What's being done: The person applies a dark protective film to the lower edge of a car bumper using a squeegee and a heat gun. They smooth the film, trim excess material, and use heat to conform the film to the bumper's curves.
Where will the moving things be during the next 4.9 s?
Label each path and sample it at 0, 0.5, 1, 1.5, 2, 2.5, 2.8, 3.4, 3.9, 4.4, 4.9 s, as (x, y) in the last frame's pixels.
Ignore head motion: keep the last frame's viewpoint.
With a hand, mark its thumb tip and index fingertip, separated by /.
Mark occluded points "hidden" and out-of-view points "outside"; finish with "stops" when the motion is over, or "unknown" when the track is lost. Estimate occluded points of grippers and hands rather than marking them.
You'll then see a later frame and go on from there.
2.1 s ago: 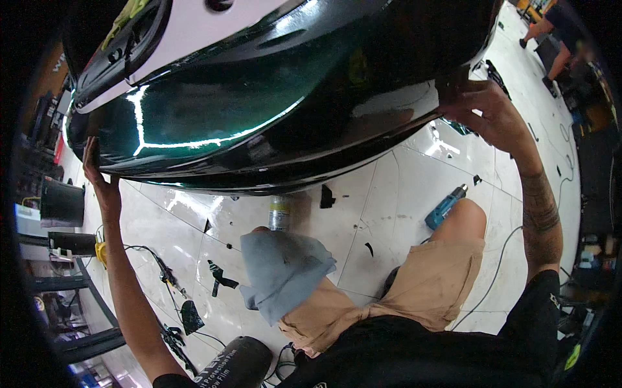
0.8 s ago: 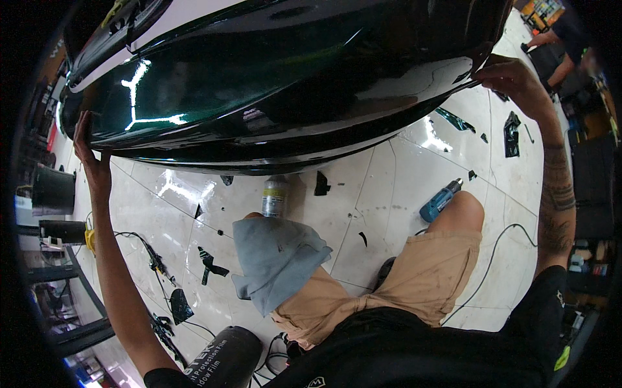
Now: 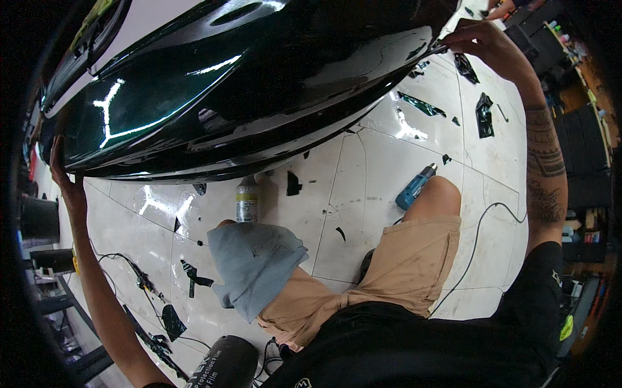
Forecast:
slim metal utility knife: (437, 47) (438, 40) (442, 43) (485, 128) (468, 122) (460, 120) (460, 118) (459, 117) (490, 121) hidden hidden
left hand: (78, 158)/(61, 139) (70, 169)/(65, 150) (346, 109)/(344, 97) (346, 110)/(333, 101) (330, 100)/(315, 99) (323, 106)/(309, 103) (326, 106)/(312, 101) (307, 126)/(303, 114) (175, 173)/(175, 155) (174, 161)/(178, 147) (176, 163)/(184, 147)
right hand: (453, 45)/(443, 41) (454, 41)/(446, 35) (457, 42)/(449, 37) (479, 139)/(475, 128) (463, 138)/(458, 129) (457, 136)/(451, 130) (456, 136)/(452, 128) (460, 131)/(450, 129) (486, 134)/(472, 138) unknown

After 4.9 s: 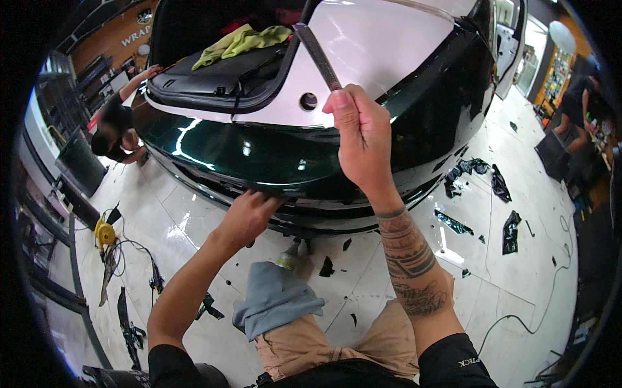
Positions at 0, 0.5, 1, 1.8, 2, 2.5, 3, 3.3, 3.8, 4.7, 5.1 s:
slim metal utility knife: (319, 60) (312, 65) (318, 64) (319, 69) (323, 70) (307, 70) (292, 77) (297, 66) (298, 62) (317, 43) (330, 48)
left hand: (266, 206)/(276, 199) (270, 219)/(275, 210) (279, 210)/(280, 206) (268, 206)/(270, 199) (270, 197)/(271, 191) (268, 196)/(275, 193) (332, 215)/(312, 196) (354, 212)/(348, 198) (385, 202)/(363, 182) (391, 209)/(364, 184) (337, 212)/(350, 206)
right hand: (338, 93)/(330, 112) (333, 100)/(330, 114) (339, 101)/(326, 115) (335, 102)/(324, 114) (337, 102)/(326, 113) (333, 103)/(327, 120) (317, 108)/(320, 118) (324, 99)/(326, 114) (327, 91)/(333, 107) (346, 69)/(354, 86) (351, 75)/(361, 92)

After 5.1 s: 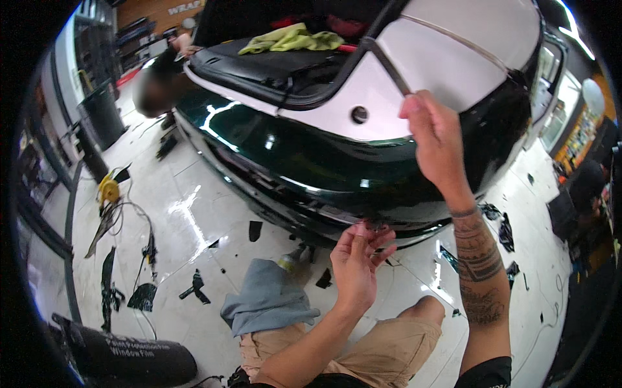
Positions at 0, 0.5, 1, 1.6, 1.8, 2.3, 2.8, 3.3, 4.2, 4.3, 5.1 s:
slim metal utility knife: (390, 69) (379, 67) (369, 65) (382, 70) (382, 69) (383, 67) (384, 67) (383, 66) (386, 72) (382, 72) (390, 72)
left hand: (357, 228)/(371, 225) (252, 210)/(253, 203) (279, 202)/(276, 200) (232, 158)/(243, 157) (202, 150)/(211, 147) (198, 151)/(207, 158) (242, 175)/(242, 170) (214, 157)/(216, 156) (169, 166)/(167, 161) (171, 180)/(165, 169) (222, 160)/(221, 169)
right hand: (405, 99)/(408, 118) (397, 96)/(397, 115) (386, 99)/(387, 113) (403, 99)/(394, 116) (399, 102)/(394, 115) (401, 97)/(395, 115) (401, 98)/(398, 119) (400, 97)/(399, 116) (403, 101)/(402, 121) stops

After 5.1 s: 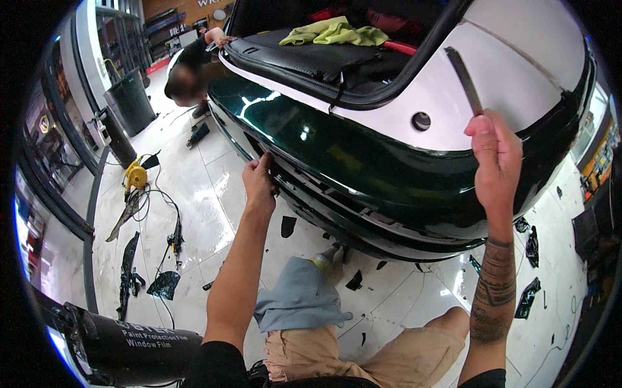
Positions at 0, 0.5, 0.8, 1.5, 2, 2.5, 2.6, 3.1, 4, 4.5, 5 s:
slim metal utility knife: (466, 82) (423, 77) (455, 263) (518, 220) (510, 259) (499, 252) (500, 252) (496, 247) (505, 243) stops
left hand: (264, 153)/(262, 162) (231, 273)/(230, 261) (357, 282)/(376, 270) (458, 253)/(483, 228) (459, 249)/(487, 225) (459, 252)/(482, 238) (455, 258)/(479, 246) (458, 265)/(492, 243) (460, 265)/(499, 243) stops
right hand: (477, 117)/(471, 133) (451, 124)/(451, 121) (461, 275)/(464, 263) (490, 224)/(497, 231) (495, 268)/(496, 261) (496, 276)/(502, 263) (498, 275)/(502, 264) (494, 271)/(497, 263) (509, 264)/(511, 255) (511, 261)/(513, 253) (513, 260)/(515, 252)

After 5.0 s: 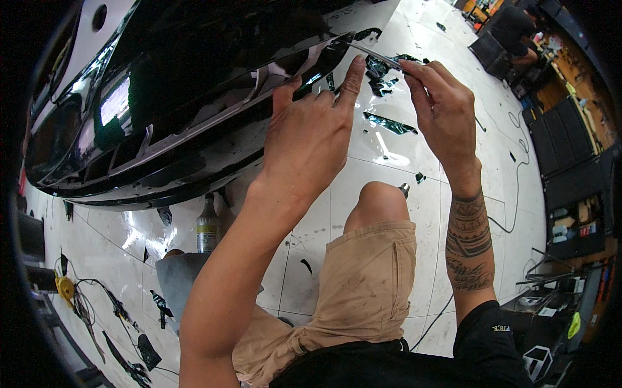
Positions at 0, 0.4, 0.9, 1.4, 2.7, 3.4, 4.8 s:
slim metal utility knife: (377, 55) (379, 56) (378, 59) (379, 60) hidden (378, 87) (357, 86)
left hand: (324, 125)/(357, 62) (325, 117)/(357, 64) (322, 119)/(355, 62) (322, 121)/(354, 67) (325, 124)/(351, 73) (346, 122)/(360, 72) (320, 128)/(355, 72)
right hand: (407, 78)/(403, 65) (408, 77)/(404, 66) (408, 80)/(405, 69) (409, 86)/(406, 73) (386, 117)/(382, 95) (390, 114)/(388, 100) (370, 114)/(365, 110)

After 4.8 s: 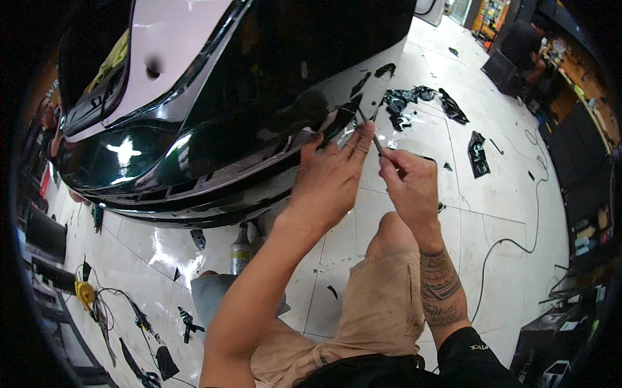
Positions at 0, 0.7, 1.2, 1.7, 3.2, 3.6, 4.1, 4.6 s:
slim metal utility knife: (372, 134) (361, 144) (354, 146) hidden (374, 126) (374, 121) stops
left hand: (343, 171)/(369, 124) (333, 175)/(362, 126) (335, 170)/(359, 125) (322, 174)/(350, 127) (341, 179)/(339, 127) (335, 173)/(328, 114) (331, 174)/(327, 115) (330, 172)/(328, 114)
right hand: (383, 158)/(380, 154) (363, 168)/(363, 164) (351, 169)/(351, 166) (337, 167)/(336, 165) (400, 149)/(401, 145) (397, 137)/(397, 130) (395, 138)/(396, 131) (395, 141)/(397, 139)

